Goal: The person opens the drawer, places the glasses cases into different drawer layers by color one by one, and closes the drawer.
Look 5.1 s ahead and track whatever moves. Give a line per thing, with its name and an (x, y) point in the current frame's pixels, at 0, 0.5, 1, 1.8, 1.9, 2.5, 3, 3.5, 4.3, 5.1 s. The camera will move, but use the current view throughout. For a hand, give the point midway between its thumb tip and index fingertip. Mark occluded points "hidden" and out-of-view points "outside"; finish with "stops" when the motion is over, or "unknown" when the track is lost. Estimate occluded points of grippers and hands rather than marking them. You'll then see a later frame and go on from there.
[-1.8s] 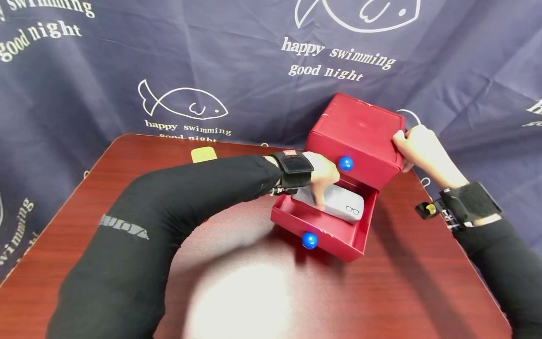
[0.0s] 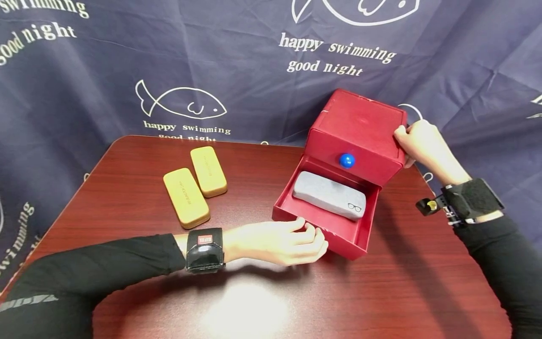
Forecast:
gray glasses case: (329, 196) (329, 196) (329, 196) (333, 189) (333, 188) (336, 180) (336, 178) (338, 170) hidden hidden
red drawer with blue knob: (325, 217) (325, 216) (325, 216) (327, 209) (328, 208) (332, 197) (332, 196) (335, 188) (338, 183) (340, 180)
left hand: (310, 248) (315, 245) (323, 246) (329, 233) (329, 231) (332, 220) (335, 218) (341, 205) (343, 193) (344, 182)

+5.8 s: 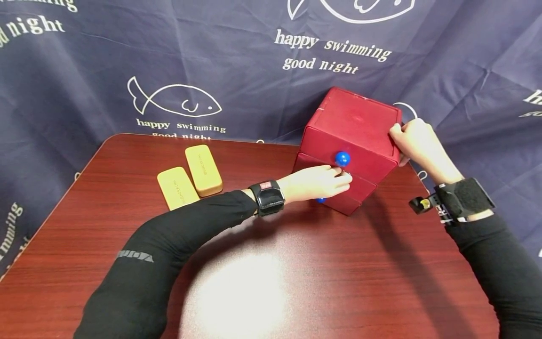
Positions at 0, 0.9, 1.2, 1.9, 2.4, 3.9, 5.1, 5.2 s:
left hand: (342, 181) (338, 182) (337, 189) (328, 203) (327, 201) (331, 201) (326, 219) (324, 223)

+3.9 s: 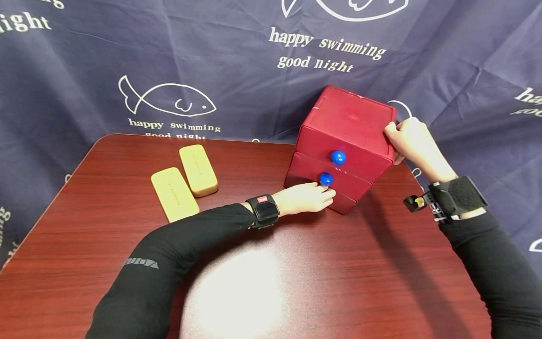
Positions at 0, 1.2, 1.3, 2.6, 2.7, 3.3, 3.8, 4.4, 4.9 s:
red drawer with blue knob: (319, 194) (317, 203) (315, 206) (309, 220) (309, 221) stops
left hand: (327, 200) (322, 218) (320, 222) (311, 254) (310, 256) (305, 261) (305, 260) (305, 266) (304, 239)

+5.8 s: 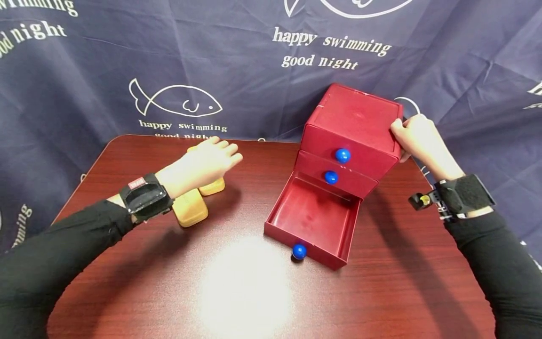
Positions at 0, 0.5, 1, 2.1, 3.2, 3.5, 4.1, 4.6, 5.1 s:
yellow glasses case: (207, 172) (207, 172) (206, 170) (212, 172) (219, 174) (218, 175) (223, 177) (228, 180) (231, 180)
left hand: (226, 159) (201, 149) (201, 154) (204, 166) (207, 170) (205, 171) (206, 173) (212, 178) (218, 180)

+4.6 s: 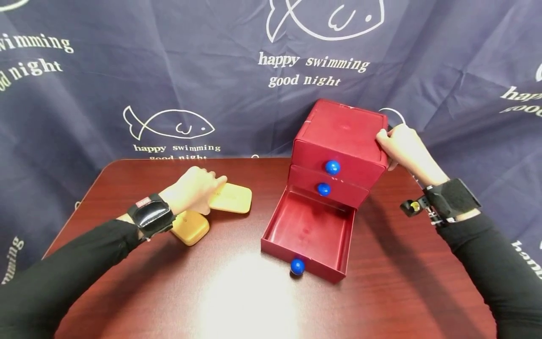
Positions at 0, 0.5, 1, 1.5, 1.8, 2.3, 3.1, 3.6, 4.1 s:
yellow glasses case: (221, 197) (223, 196) (241, 192) (263, 196) (273, 199) (292, 208) (305, 216) (310, 219) (314, 220)
left hand: (206, 196) (212, 197) (229, 194) (252, 197) (263, 201) (282, 211) (298, 217) (303, 218) (306, 220)

